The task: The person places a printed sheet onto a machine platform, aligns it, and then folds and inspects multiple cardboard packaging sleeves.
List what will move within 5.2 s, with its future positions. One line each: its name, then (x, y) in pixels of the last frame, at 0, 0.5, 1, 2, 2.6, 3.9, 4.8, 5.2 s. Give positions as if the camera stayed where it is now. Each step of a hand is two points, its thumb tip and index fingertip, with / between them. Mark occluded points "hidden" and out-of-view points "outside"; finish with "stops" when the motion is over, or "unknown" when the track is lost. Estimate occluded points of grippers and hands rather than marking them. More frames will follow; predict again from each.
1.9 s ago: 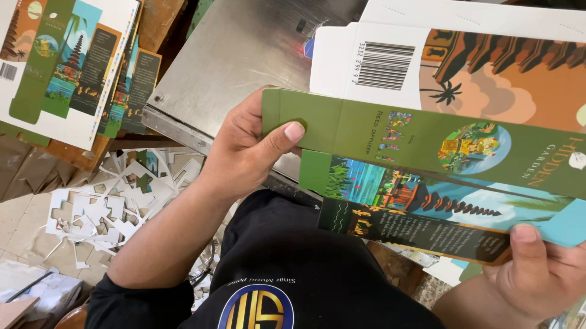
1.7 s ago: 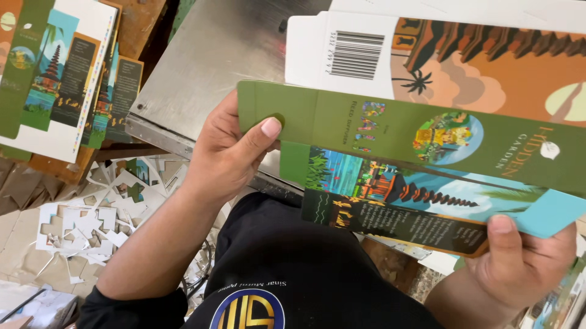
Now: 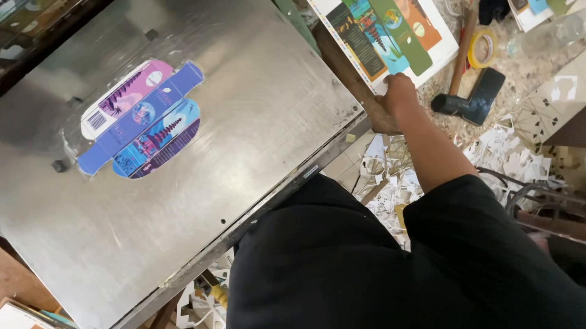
printed Hidden Garden carton sheet: (385, 27) (394, 27) outside (151, 126) (135, 126) (117, 115) stops
right hand: (380, 100)/(387, 84) (389, 83)/(389, 88) outside (247, 135)/(235, 124) (242, 138)/(224, 122) (115, 121)/(76, 106) (107, 120)/(76, 109) (108, 121)/(78, 109)

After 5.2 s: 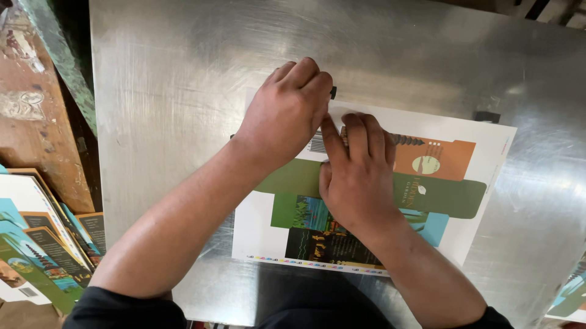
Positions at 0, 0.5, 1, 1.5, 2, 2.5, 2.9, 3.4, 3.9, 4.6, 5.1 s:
printed Hidden Garden carton sheet: (371, 190) (369, 188) (369, 190) (367, 189) (367, 189) (368, 187) (366, 183) (358, 171) (362, 189) (364, 202) (364, 202)
yellow-handled press lever: (226, 313) (226, 313) (226, 313) (226, 313) (226, 313) (226, 313) (226, 313) (226, 313) (240, 303) (244, 297) (242, 292)
left hand: (314, 95)/(317, 106) (310, 168)/(298, 138) (277, 272)/(262, 237) (305, 139)/(301, 135) (307, 127)/(329, 98) (329, 92)/(328, 94) (286, 189)/(274, 165) outside/(164, 328) (227, 287)/(245, 287) (232, 275)/(218, 269) (227, 278)/(241, 273)
right hand: (340, 166)/(328, 124) (337, 164)/(328, 125) (342, 167)/(328, 129) (338, 164)/(324, 125) (341, 166)/(330, 123) (338, 164)/(329, 124) (339, 165)/(330, 127) (333, 186)/(355, 132) (420, 296)/(500, 277) (422, 308)/(497, 292) outside

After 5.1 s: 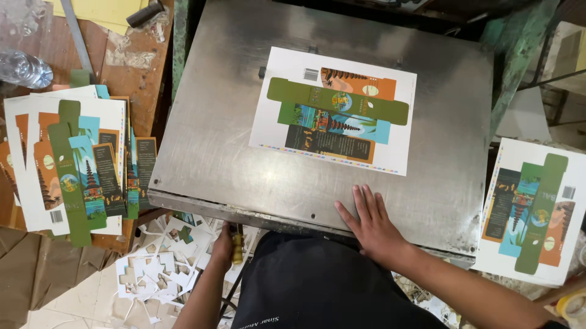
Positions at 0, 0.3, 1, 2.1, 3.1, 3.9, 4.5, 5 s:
printed Hidden Garden carton sheet: (335, 111) (335, 111) hidden hidden (337, 98) (340, 136) (407, 139) (422, 149)
yellow-handled press lever: (237, 247) (238, 245) (233, 224) (236, 247) stops
left hand: (227, 227)/(237, 236) (230, 224)/(238, 233) (263, 212)/(246, 199) (271, 95)/(241, 58) (275, 143)/(248, 127) (299, 200)/(294, 186) (334, 205)/(333, 190) (335, 142)/(329, 135)
right hand: (367, 254)/(336, 208) (367, 255)/(337, 207) (366, 194)/(375, 162) (352, 238)/(351, 203) (413, 145)/(423, 136) (410, 196)/(414, 196) (430, 191)/(442, 169) (486, 161)/(471, 148)

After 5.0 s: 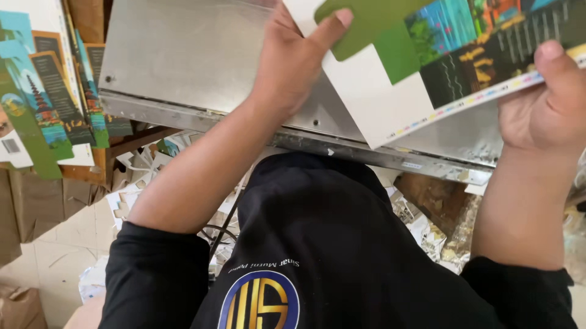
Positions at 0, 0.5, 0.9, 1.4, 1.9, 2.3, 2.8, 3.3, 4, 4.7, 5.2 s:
printed Hidden Garden carton sheet: (458, 41) (474, 96) (506, 140) (523, 154) (539, 167) (487, 173) (465, 173) (422, 170) (253, 79) (341, 83) (312, 110)
left hand: (348, 22)/(340, 13) (328, 67)/(332, 35) (362, 95)/(353, 38) (357, 87)/(350, 44) (332, 96)/(325, 57) (271, 146)/(312, 126) (237, 192)/(260, 175) (250, 154)/(267, 158) (141, 121)/(150, 107) (221, 143)/(232, 126) (170, 126)/(180, 89)
right hand: (546, 50)/(526, 35) outside (572, 191)/(581, 194) unknown

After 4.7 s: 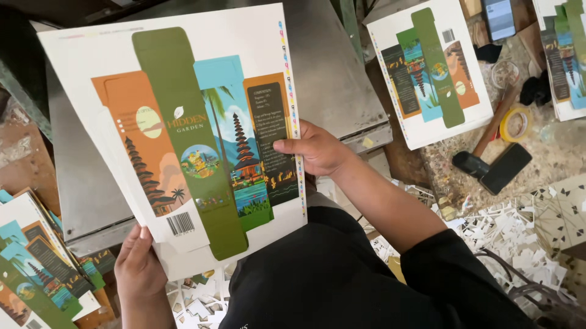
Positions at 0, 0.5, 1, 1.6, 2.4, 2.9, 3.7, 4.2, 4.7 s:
printed Hidden Garden carton sheet: (197, 146) (178, 176) (194, 186) (240, 153) (231, 191) (139, 211) outside outside outside
white cardboard offcut frame: hidden hidden hidden hidden (221, 162) (260, 144) hidden hidden hidden
left hand: (148, 236)/(153, 218) (76, 246)/(84, 216) unknown
right hand: (277, 152)/(264, 139) (270, 165)/(263, 165) (284, 169)/(270, 163) (317, 147)/(301, 133) (276, 120)/(266, 122) (303, 108)/(301, 114) unknown

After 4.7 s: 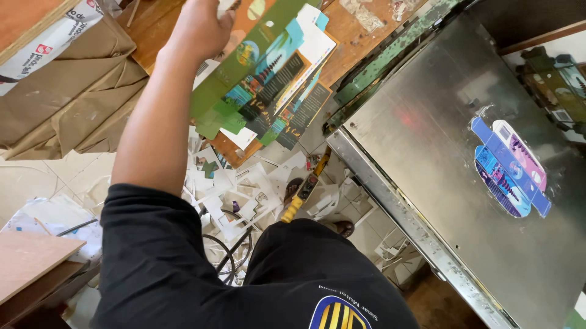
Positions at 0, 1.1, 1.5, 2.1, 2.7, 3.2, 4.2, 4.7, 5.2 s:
printed Hidden Garden carton sheet: (252, 59) (549, 290) (579, 319) outside outside outside outside outside outside
left hand: (229, 17)/(222, 7) (475, 269)/(468, 239) (529, 308)/(534, 283) outside/(566, 328) outside outside outside outside outside
right hand: (425, 310)/(440, 297) (540, 317)/outside outside outside outside outside outside outside outside

